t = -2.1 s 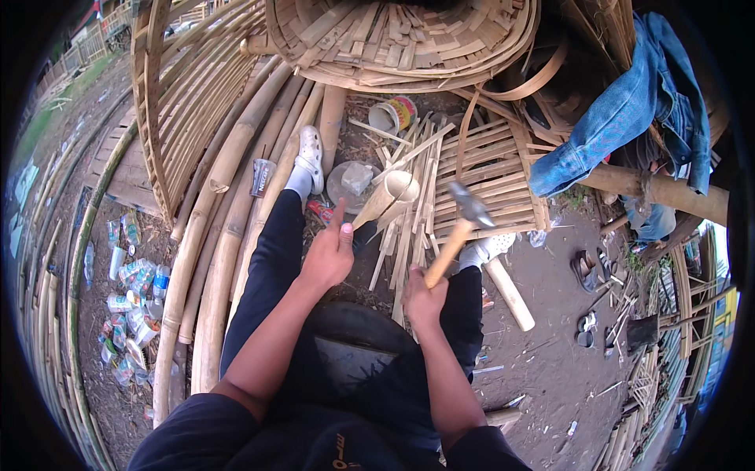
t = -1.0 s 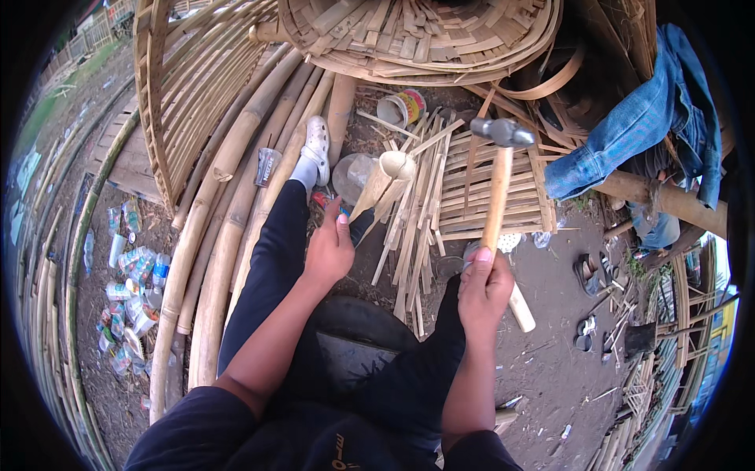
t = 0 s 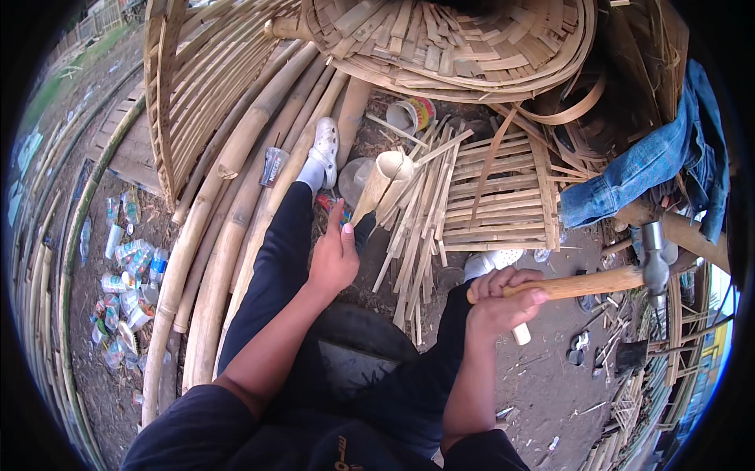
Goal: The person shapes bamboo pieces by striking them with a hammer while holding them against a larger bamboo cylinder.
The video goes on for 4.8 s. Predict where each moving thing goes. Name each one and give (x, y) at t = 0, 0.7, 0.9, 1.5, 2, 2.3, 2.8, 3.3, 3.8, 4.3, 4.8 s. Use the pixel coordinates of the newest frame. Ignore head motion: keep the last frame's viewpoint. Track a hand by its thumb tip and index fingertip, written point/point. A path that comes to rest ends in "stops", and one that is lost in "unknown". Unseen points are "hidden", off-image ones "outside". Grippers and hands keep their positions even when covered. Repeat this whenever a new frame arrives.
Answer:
wooden-handled hammer: (590, 284) (592, 201) (507, 241) (415, 252) (420, 249) (439, 251) (425, 250) (433, 244) (437, 248) (450, 236) (423, 256)
black-handled machete: (363, 228) (372, 224) (364, 229) (361, 244) (363, 247) (385, 231) (373, 239) (388, 228) (389, 233) (388, 232) (382, 236)
hollow split bamboo tube: (383, 186) (396, 210) (392, 214) (384, 234) (386, 238) (403, 227) (395, 232) (407, 221) (408, 223) (407, 223) (405, 229)
left hand: (350, 226)/(338, 202) (340, 246)/(341, 217) (317, 250)/(325, 236) (317, 265)/(308, 252) (336, 262)/(332, 245) (354, 240)/(350, 224) (356, 248)/(341, 233) (363, 238)/(353, 223) (364, 243)/(353, 233) (364, 242)/(353, 234) (358, 245)/(350, 233)
right hand: (550, 288)/(514, 283) (565, 246)/(540, 264) (468, 258)/(452, 269) (410, 276)/(405, 289) (416, 274)/(409, 289) (431, 274)/(422, 289) (421, 276)/(413, 292) (425, 269)/(419, 288) (432, 273)/(423, 294) (446, 268)/(440, 280) (417, 274)/(415, 288)

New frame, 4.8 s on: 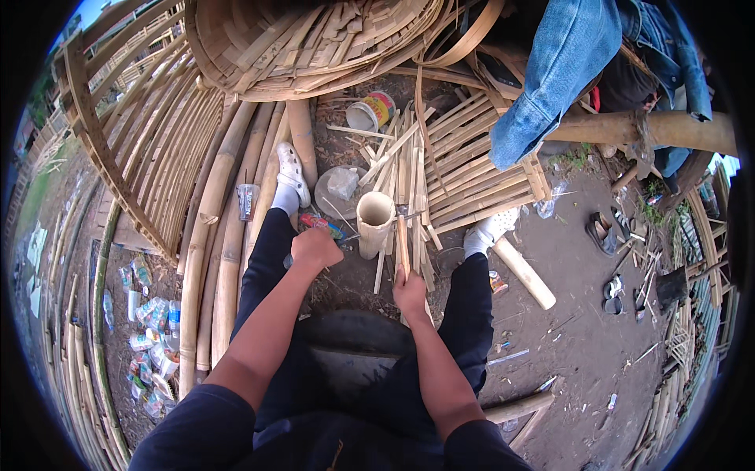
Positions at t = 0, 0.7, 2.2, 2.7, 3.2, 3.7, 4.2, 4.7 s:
wooden-handled hammer: (403, 245) (408, 241) (388, 275) (486, 195) (435, 193) (394, 227) (391, 236) (400, 223)
black-handled machete: (354, 237) (351, 228) (332, 222) (344, 224) (344, 221) stops
hollow split bamboo tube: (374, 224) (364, 215) (348, 206) (358, 209) (357, 207) (361, 208) stops
left hand: (331, 251)/(323, 242) (328, 243)/(319, 239) (323, 238)/(311, 234) (324, 239)/(314, 231) (325, 234)/(316, 229) (323, 231)/(316, 224) (330, 228)/(315, 212) (328, 223)/(315, 211)
right hand: (401, 265)/(405, 279) (403, 264)/(406, 277) (387, 281)/(394, 292) (446, 224)/(440, 229) (433, 232)/(440, 247) (394, 249)/(400, 262) (393, 258)/(397, 269) (399, 253)/(402, 263)

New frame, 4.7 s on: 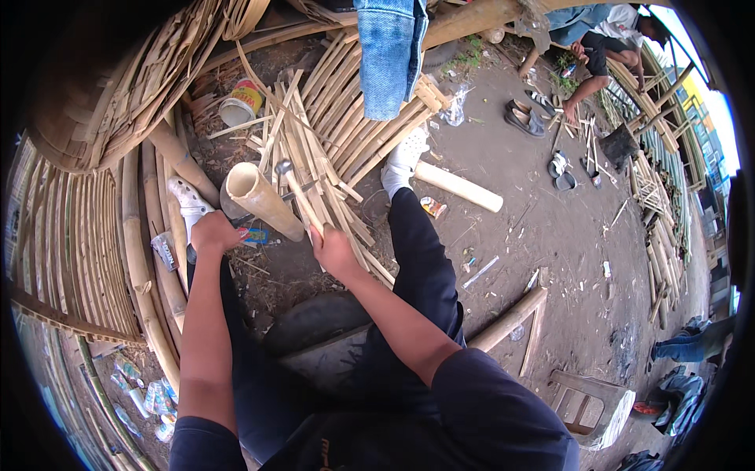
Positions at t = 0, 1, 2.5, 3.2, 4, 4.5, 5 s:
wooden-handled hammer: (301, 200) (373, 133) (335, 152) (329, 211) (315, 184) stops
black-handled machete: (250, 219) (250, 224) (244, 235) (237, 236) (255, 232) (267, 239) (271, 224)
hollow split bamboo tube: (263, 201) (260, 203) (244, 224) (253, 213) (263, 204) (274, 195) (271, 180)
left hand: (236, 235)/(220, 230) (232, 237)/(225, 233) (221, 260)/(215, 254) (237, 258)/(231, 257) (249, 252)/(244, 264) (267, 257)/(261, 256) (270, 254)/(264, 255)
right hand: (313, 230)/(322, 237) (349, 184)/(349, 197) (342, 192)/(343, 212) (333, 226)/(337, 248) (326, 210)/(326, 238) (327, 205)/(334, 230) (336, 212)/(345, 239)

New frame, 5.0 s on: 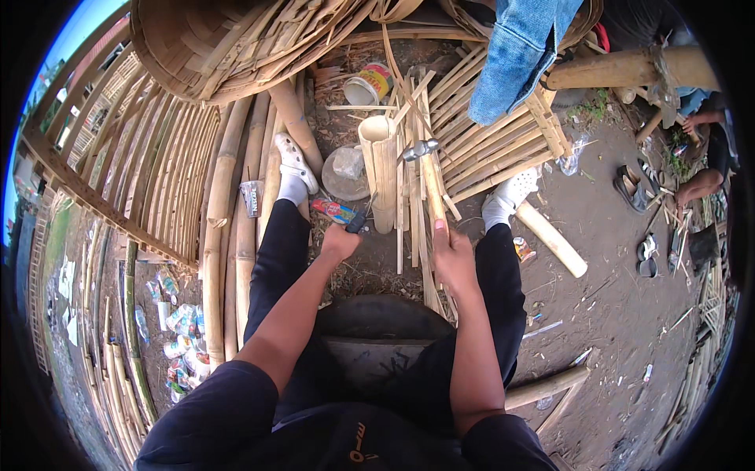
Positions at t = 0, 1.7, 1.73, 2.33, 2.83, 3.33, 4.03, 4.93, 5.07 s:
wooden-handled hammer: (432, 186) (387, 229) (383, 227) (399, 237) (418, 226) (436, 207) (440, 210) (445, 169) (465, 196)
black-handled machete: (367, 210) (370, 222) (366, 220) (363, 225) (337, 217) (340, 217) (363, 237) (360, 214) (363, 210)
hollow split bamboo tube: (381, 168) (374, 176) (371, 175) (358, 187) (331, 187) (352, 180) (404, 209) (374, 185) (377, 182)
left hand: (357, 237)/(350, 236) (375, 248)/(373, 249) (374, 248)/(372, 249) (364, 254)/(365, 254) (352, 227)/(346, 239) (333, 243)/(325, 245) (357, 259)/(341, 251) (335, 242)/(326, 239) (338, 240)/(329, 237)
right hand: (438, 222)/(437, 252) (396, 256)/(407, 266) (394, 254)/(406, 263) (404, 256)/(417, 264) (421, 250)/(427, 263) (435, 234)/(435, 252) (435, 234)/(438, 251) (432, 215)/(438, 228) (430, 223)/(434, 234)

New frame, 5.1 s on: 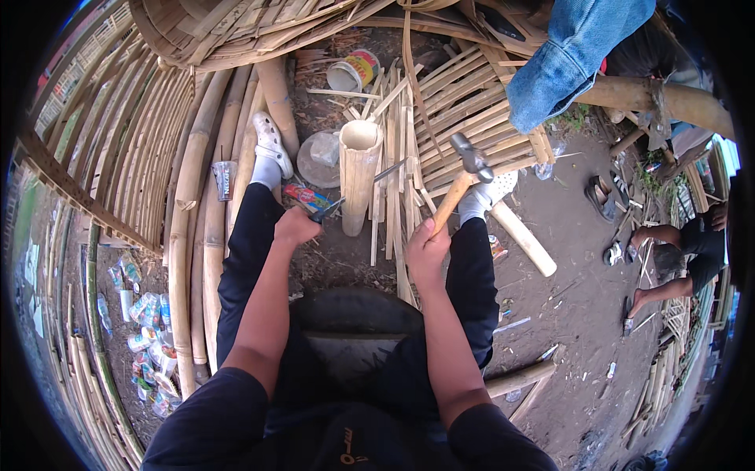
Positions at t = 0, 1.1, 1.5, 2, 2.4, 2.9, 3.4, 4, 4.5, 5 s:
wooden-handled hammer: (453, 194) (566, 247) (612, 286) (423, 199) (439, 158) (381, 225) (411, 195) (442, 168) (398, 208) (420, 201)
black-handled machete: (342, 200) (332, 221) (326, 211) (333, 210) (324, 212) (313, 213) (356, 233) (336, 218) (344, 231) (351, 228)
hollow split bamboo tube: (359, 172) (357, 198) (344, 186) (354, 183) (346, 183) (318, 171) (388, 220) (341, 190) (365, 208) (370, 202)
left hand: (316, 230)/(305, 226) (302, 244)/(291, 233) (298, 235)/(290, 225) (299, 238)/(294, 231) (297, 239)/(292, 233) (306, 239)/(295, 238) (328, 251)/(320, 244) (316, 249)/(306, 245) (314, 250)/(310, 245) (320, 249)/(314, 245)
right hand: (417, 218)/(418, 229) (566, 251)/(544, 255) (618, 274)/(604, 274) (419, 226)/(417, 247) (427, 207)/(423, 226) (386, 245)/(393, 260) (408, 231)/(409, 241) (431, 210)/(432, 228) (401, 242)/(404, 246) (415, 233)/(418, 251)

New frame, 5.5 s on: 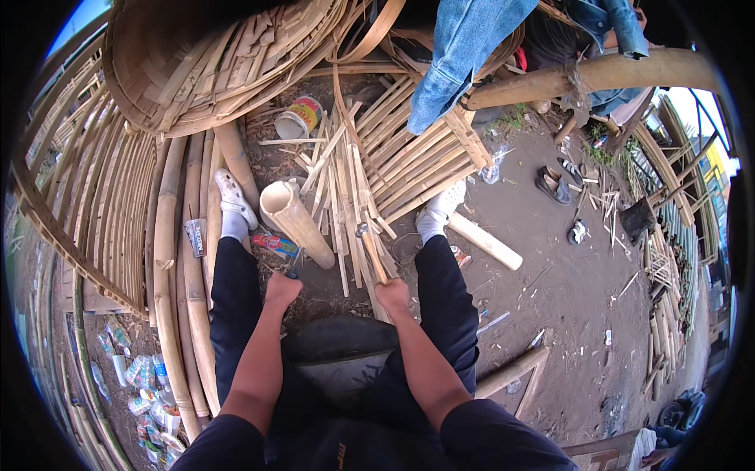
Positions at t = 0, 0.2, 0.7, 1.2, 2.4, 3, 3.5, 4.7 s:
wooden-handled hammer: (374, 257) (368, 255) (387, 222) (360, 252) (402, 253) (369, 174) (361, 248) (367, 241)
black-handled machete: (298, 254) (294, 252) (303, 257) (301, 246) (316, 264) (310, 258) (305, 254) (296, 250)
hollow split bamboo tube: (295, 223) (293, 223) (303, 225) (299, 218) (335, 239) (328, 227) (309, 221) (290, 221)
right hand: (380, 285)/(383, 288) (379, 278)/(386, 284) (374, 253)/(375, 265) (367, 266)/(370, 285) (414, 268)/(410, 292) (384, 212)/(389, 232) (367, 264)/(374, 276) (369, 257)/(377, 271)

